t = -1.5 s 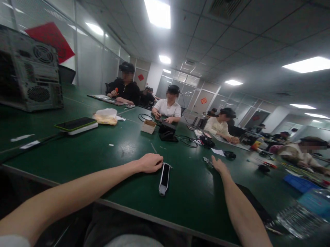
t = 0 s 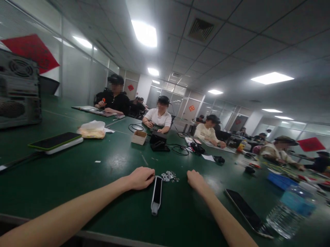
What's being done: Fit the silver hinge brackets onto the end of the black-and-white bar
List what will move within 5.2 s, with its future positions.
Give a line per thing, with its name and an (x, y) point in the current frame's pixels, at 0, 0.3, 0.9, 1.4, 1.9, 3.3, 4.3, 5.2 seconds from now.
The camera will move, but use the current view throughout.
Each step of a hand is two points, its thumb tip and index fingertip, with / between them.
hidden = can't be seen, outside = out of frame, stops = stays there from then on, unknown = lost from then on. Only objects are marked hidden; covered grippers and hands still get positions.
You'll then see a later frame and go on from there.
right hand: (188, 179)/(186, 177) (191, 176)/(187, 178) (181, 178)/(176, 180) (180, 178)/(174, 179) (177, 172)/(172, 172) (181, 173)/(180, 177) (168, 180)/(164, 180) (166, 183)/(162, 182)

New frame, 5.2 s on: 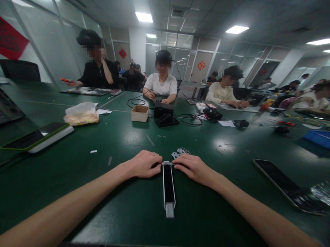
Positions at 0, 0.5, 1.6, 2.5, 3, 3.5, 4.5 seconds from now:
right hand: (176, 166)/(171, 164) (197, 146)/(194, 145) (196, 157)/(198, 161) (177, 167)/(176, 166) (176, 167)/(174, 166) (181, 161)/(178, 157) (194, 155)/(189, 156)

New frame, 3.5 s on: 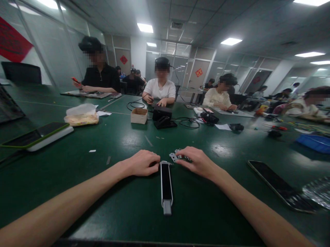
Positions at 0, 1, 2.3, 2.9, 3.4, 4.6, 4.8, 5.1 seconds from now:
right hand: (179, 161)/(176, 157) (191, 157)/(186, 158) (176, 164)/(172, 165) (175, 166)/(174, 165) (182, 157)/(180, 155) (187, 155)/(186, 158) stops

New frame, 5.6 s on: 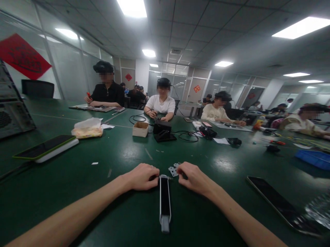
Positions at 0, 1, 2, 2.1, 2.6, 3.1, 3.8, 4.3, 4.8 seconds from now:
right hand: (181, 176)/(179, 176) (176, 178)/(173, 177) (171, 182)/(169, 179) (171, 181)/(169, 179) (172, 181)/(170, 178) (172, 181)/(169, 179) (179, 173)/(177, 170) (186, 172)/(184, 173) (183, 177)/(183, 179)

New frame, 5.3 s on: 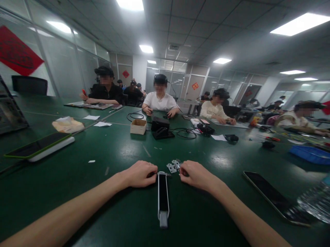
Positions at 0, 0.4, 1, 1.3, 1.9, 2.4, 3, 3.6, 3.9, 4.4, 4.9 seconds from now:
right hand: (183, 175)/(184, 177) (183, 176)/(184, 177) (182, 177)/(183, 179) (182, 177)/(183, 177) (184, 182)/(185, 183) (184, 177)/(184, 179) (183, 171)/(184, 175) (182, 173)/(182, 176) (182, 173)/(183, 175) (178, 174)/(177, 176) (174, 176)/(171, 176)

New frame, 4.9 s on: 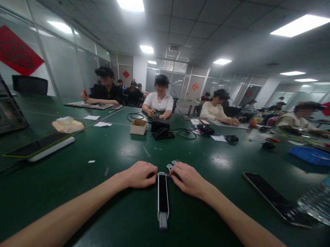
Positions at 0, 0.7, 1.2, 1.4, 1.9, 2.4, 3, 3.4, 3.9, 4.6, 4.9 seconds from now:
left hand: (156, 177)/(152, 180) (156, 177)/(152, 180) (156, 176)/(152, 179) (156, 176)/(152, 180) (156, 177)/(152, 180) (158, 176)/(155, 178) (157, 177)/(156, 177) (160, 173)/(159, 169) (164, 178)/(163, 175) (156, 172)/(158, 170) (154, 172)/(158, 171)
right hand: (174, 177)/(171, 177) (172, 178)/(170, 177) (179, 167)/(177, 166) (187, 161)/(184, 161) (186, 165)/(183, 166) (190, 168)/(190, 169) (190, 163)/(188, 165) (172, 168)/(176, 167) (166, 175)/(172, 176) (174, 175)/(172, 175) (173, 177)/(170, 175)

